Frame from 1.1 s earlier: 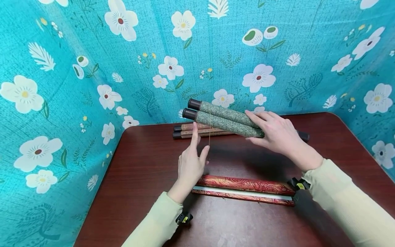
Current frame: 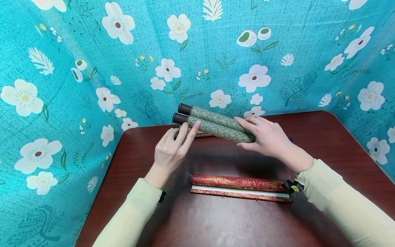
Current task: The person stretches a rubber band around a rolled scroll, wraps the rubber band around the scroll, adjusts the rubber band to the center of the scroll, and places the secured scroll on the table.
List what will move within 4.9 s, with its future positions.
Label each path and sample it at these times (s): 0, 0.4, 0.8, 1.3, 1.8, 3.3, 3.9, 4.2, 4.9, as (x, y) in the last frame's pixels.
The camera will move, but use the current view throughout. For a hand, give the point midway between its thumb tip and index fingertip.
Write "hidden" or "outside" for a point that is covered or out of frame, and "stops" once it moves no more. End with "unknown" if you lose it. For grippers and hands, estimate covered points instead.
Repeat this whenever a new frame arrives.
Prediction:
green patterned rolled scroll: (230, 128) (230, 130) (229, 130) (230, 131) (231, 130) (238, 137) (237, 142) (239, 139) (240, 135)
thin yellow rubber band: (189, 126) (186, 126) (184, 126) (183, 127) (183, 128) (192, 140) (190, 145) (191, 142) (193, 138)
left hand: (194, 125) (192, 123) (192, 124) (189, 125) (191, 128) (200, 139) (199, 146) (199, 142) (200, 138)
right hand: (240, 132) (239, 134) (238, 134) (239, 133) (239, 133) (244, 139) (243, 142) (244, 140) (245, 137)

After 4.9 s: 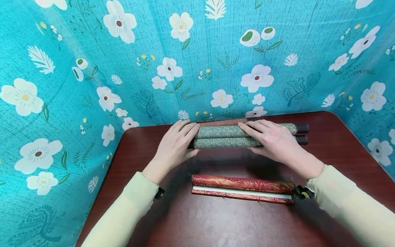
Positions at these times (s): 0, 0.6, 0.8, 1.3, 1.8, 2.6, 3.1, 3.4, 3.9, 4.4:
green patterned rolled scroll: (243, 136) (244, 135) (243, 134) (241, 134) (241, 132) (241, 132) (240, 133) (237, 133) stops
right hand: (248, 138) (247, 137) (244, 137) (242, 136) (241, 135) (240, 136) (239, 136) (237, 136) stops

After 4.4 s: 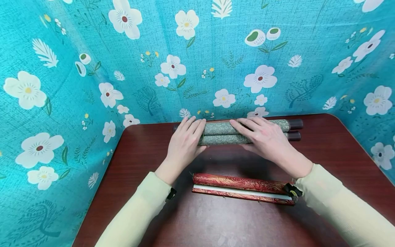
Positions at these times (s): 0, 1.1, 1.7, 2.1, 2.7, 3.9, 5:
green patterned rolled scroll: (238, 132) (238, 133) (235, 132) (235, 131) (237, 132) (232, 132) (225, 131)
left hand: (210, 134) (211, 134) (205, 132) (211, 132) (209, 132) (209, 133) (202, 133)
right hand: (239, 135) (240, 135) (236, 134) (235, 134) (237, 135) (234, 135) (249, 134)

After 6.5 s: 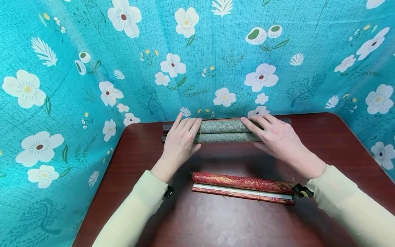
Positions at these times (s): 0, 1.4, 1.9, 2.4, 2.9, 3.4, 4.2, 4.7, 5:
thin yellow rubber band: hidden hidden hidden (204, 132) (207, 132) (207, 132) (208, 132) (208, 133) (212, 133)
left hand: (205, 132) (207, 131) (211, 129) (207, 131) (213, 133) (208, 132) (214, 132) (213, 133) (217, 134)

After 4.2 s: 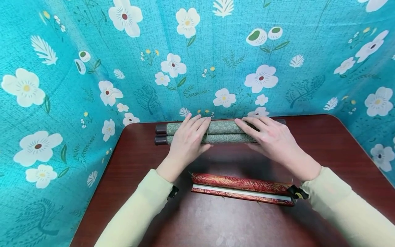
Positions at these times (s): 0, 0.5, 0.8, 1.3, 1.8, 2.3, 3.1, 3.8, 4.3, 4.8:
green patterned rolled scroll: (220, 132) (222, 134) (221, 133) (220, 134) (219, 134) (221, 133) (220, 133) (220, 132) (217, 139) (215, 143)
thin yellow rubber band: (208, 132) (209, 134) (212, 133) (210, 135) (212, 134) (214, 133) (216, 133) (216, 132) (215, 139) (216, 143)
left hand: (214, 133) (213, 134) (218, 135) (211, 135) (219, 135) (211, 133) (223, 133) (214, 134) (204, 140) (199, 149)
right hand: (244, 134) (246, 135) (244, 136) (244, 136) (242, 136) (244, 135) (242, 135) (242, 133) (239, 139) (238, 142)

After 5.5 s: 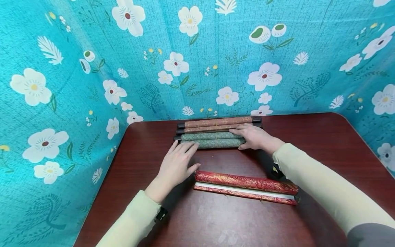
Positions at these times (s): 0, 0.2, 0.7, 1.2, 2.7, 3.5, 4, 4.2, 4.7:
left hand: (203, 154) (203, 155) (201, 153) (192, 154) (178, 176) (178, 175) (177, 173) (178, 168) (194, 157)
right hand: (238, 140) (237, 140) (239, 140) (244, 146) (250, 169) (253, 172) (252, 170) (251, 169) (246, 163)

